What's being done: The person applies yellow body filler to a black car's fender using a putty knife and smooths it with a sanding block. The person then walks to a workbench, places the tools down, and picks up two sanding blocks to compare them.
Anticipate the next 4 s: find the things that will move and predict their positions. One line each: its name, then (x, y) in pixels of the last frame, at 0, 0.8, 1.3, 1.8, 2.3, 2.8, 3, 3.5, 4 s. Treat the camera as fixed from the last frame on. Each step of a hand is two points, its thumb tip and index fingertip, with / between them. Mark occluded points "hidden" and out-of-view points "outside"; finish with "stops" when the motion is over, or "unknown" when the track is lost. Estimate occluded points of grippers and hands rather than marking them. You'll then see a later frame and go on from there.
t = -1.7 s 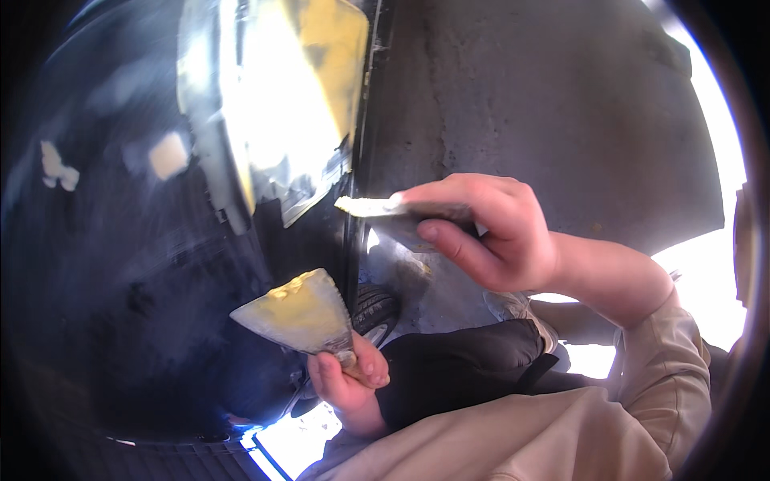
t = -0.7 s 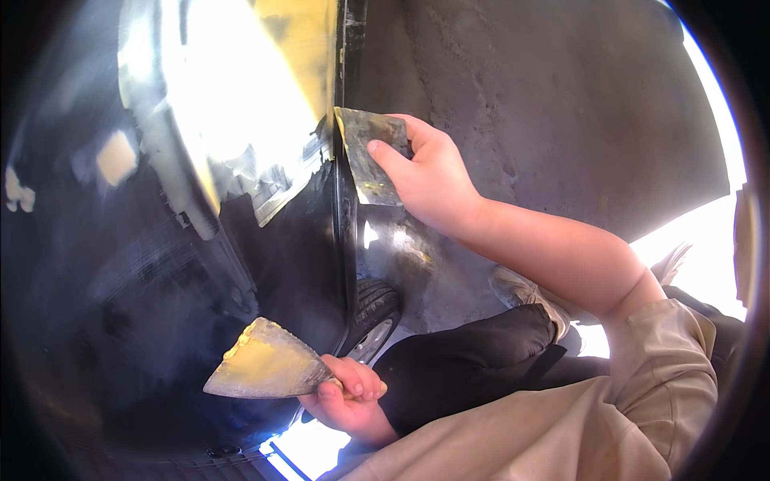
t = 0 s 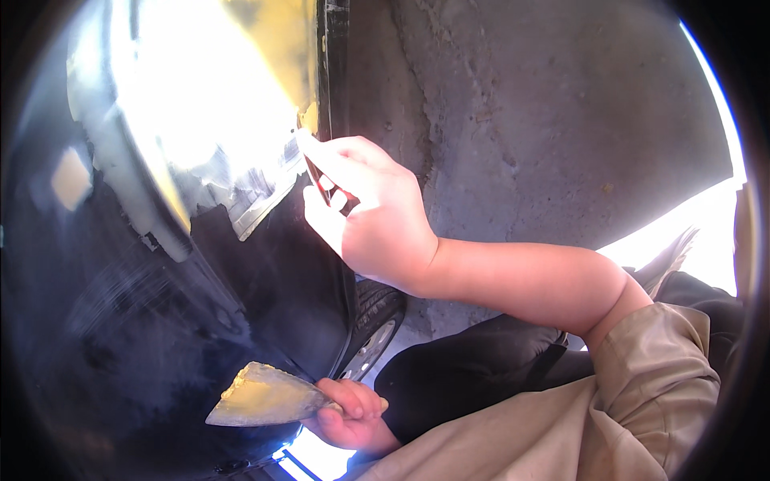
wooden-handled putty knife: (274, 399) (278, 407) (277, 398) (280, 409) (276, 395) (276, 403) (278, 407) (273, 404) (351, 372)
rectangular metal filler spreader: (315, 174) (309, 167) (345, 147) (328, 167) (341, 182) (336, 155) (327, 162) (275, 227) (372, 378)
left hand: (308, 415)/(341, 408) (321, 420)/(350, 409) (316, 413)/(347, 409) (319, 424)/(350, 416) (311, 413)/(346, 407) (311, 418)/(348, 414) (317, 423)/(351, 415) (306, 420)/(346, 404) (338, 389)/(380, 360)
right hand: (311, 194)/(297, 144) (308, 193)/(293, 144) (351, 154)/(340, 111) (327, 188)/(311, 139) (343, 196)/(325, 150) (338, 166)/(320, 122) (327, 185)/(311, 136) (297, 245)/(262, 189) (415, 374)/(316, 349)

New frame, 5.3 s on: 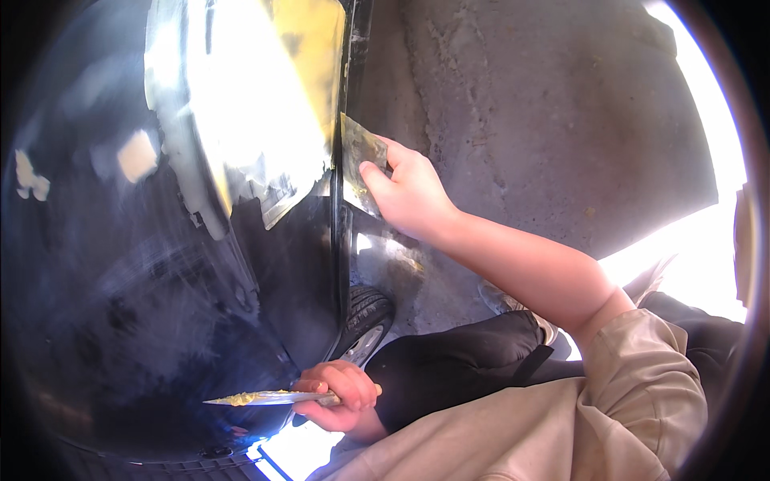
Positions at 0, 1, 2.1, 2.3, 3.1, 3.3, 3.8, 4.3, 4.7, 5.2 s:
wooden-handled putty knife: (277, 398) (270, 408) (288, 386) (293, 397) (435, 343) (414, 340) (445, 351) (375, 364) (404, 373) (407, 371)
rectangular metal filler spreader: (360, 166) (310, 224) (429, 126) (409, 72) (408, 317) (436, 335) (407, 282) (450, 90) (411, 52) (409, 64)
left hand: (287, 409)/(319, 385) (283, 416)/(311, 392) (298, 406)/(343, 380) (306, 414)/(347, 382) (396, 372)/(424, 395) (378, 369)/(425, 364) (395, 371)/(432, 361) (353, 396)/(386, 353) (390, 388)/(407, 377) (387, 389)/(402, 372)
right hand: (368, 164)/(355, 141) (308, 237)/(303, 206) (430, 107)/(427, 105) (406, 57)/(416, 54) (355, 277)/(381, 348) (365, 319)/(387, 344) (349, 228)/(410, 279) (435, 69)/(448, 73) (395, 39)/(415, 33) (391, 60)/(398, 45)

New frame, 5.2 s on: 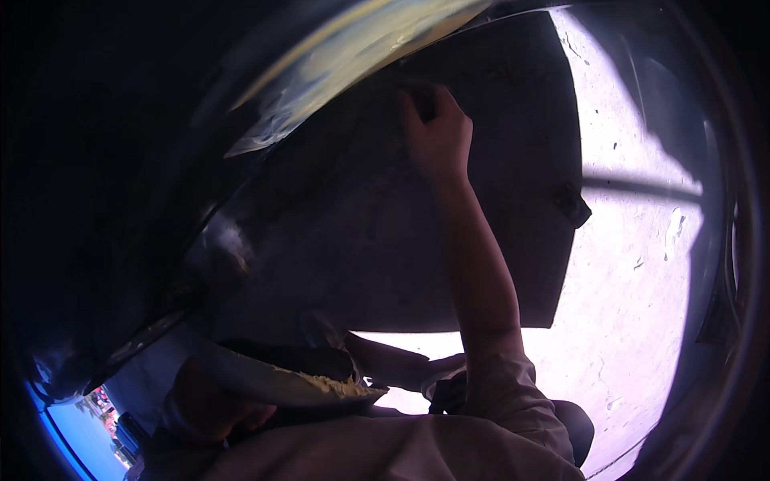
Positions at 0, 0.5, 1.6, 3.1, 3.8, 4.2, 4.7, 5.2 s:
wooden-handled putty knife: (283, 382) (284, 382) (281, 383) (263, 366) (131, 346) (129, 388) (132, 368) (280, 385)
rectangular metal filler spreader: (407, 108) (412, 106) (416, 111) (391, 114) (349, 179) (385, 122) (368, 167) (350, 273)
left hand: (261, 398)/(271, 382) (250, 400)/(264, 385) (248, 394)/(260, 376) (241, 387)/(253, 357) (146, 362)/(195, 365) (124, 387)/(182, 394) (135, 382)/(192, 386) (258, 401)/(285, 400)
right hand: (401, 95)/(412, 89) (406, 89)/(419, 87) (409, 93)/(420, 90) (382, 108)/(401, 105) (359, 191)/(355, 180) (409, 120)/(404, 114) (388, 156)/(382, 154) (343, 185)/(316, 260)

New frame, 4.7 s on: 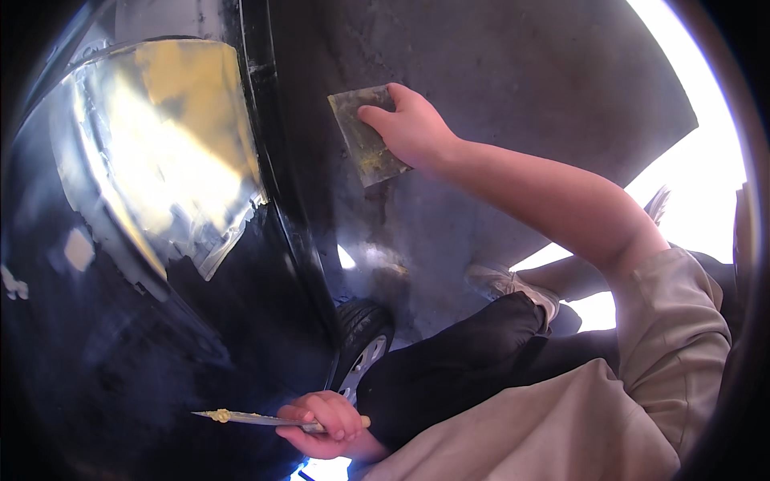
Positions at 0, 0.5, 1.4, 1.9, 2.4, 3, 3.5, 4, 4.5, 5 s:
wooden-handled putty knife: (259, 420) (382, 391) (281, 381) (288, 354) (459, 388) outside hidden hidden hidden hidden
rectangular metal filler spreader: (367, 135) (352, 274) (385, 134) (424, 106) (541, 307) hidden hidden hidden hidden hidden
left hand: (270, 428)/(306, 417) (354, 414)/(404, 399) (281, 412)/(352, 391) (318, 381)/(330, 331) (482, 406)/(484, 401) outside unknown
right hand: (363, 113)/(370, 111) (283, 217)/(323, 282) (380, 101)/(371, 133) (426, 82)/(413, 107) (574, 292)/(542, 281) unknown

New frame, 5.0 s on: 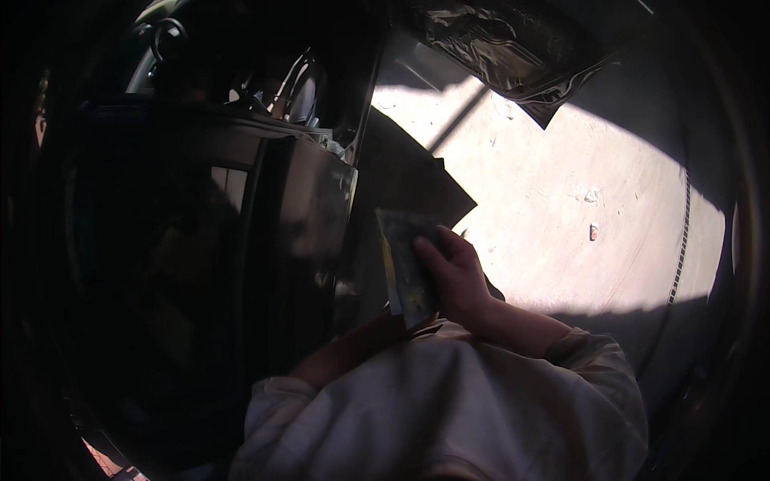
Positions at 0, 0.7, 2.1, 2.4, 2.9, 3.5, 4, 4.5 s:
wooden-handled putty knife: (387, 274) (458, 217) (688, 148) (688, 120) (612, 45) outside outside outside
rectangular metal filler spreader: (413, 265) (554, 266) (702, 169) (692, 199) (673, 102) (621, 5) outside outside
left hand: (414, 269)/(433, 256) (474, 250)/(470, 266) (684, 154)/(682, 157) (686, 123)/(683, 127) (613, 49)/(612, 53) outside outside outside
right hand: (416, 241)/(406, 239) (568, 254)/(560, 230) (700, 180)/(705, 167) (692, 200)/(690, 203) (628, 209)/(626, 218) (624, 11)/(622, 6) outside outside

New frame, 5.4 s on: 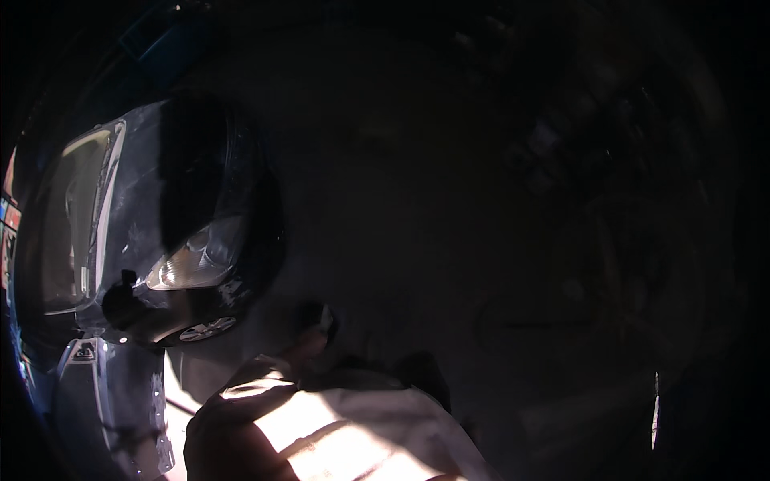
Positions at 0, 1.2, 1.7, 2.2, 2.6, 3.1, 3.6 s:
wooden-handled putty knife: hidden (358, 133) (401, 67) (371, 72) (384, 36) outside outside
rectangular metal filler spreader: hidden (495, 168) (487, 138) (461, 57) (451, 30) outside outside
left hand: (325, 337)/(323, 342) (365, 137)/(365, 143) (401, 71)/(399, 76) (377, 71)/(377, 78) (386, 38)/(387, 41) outside outside
right hand: (466, 414)/(466, 409) (492, 173)/(495, 172) (482, 138)/(485, 142) (463, 56)/(465, 59) (453, 29)/(454, 32) outside outside

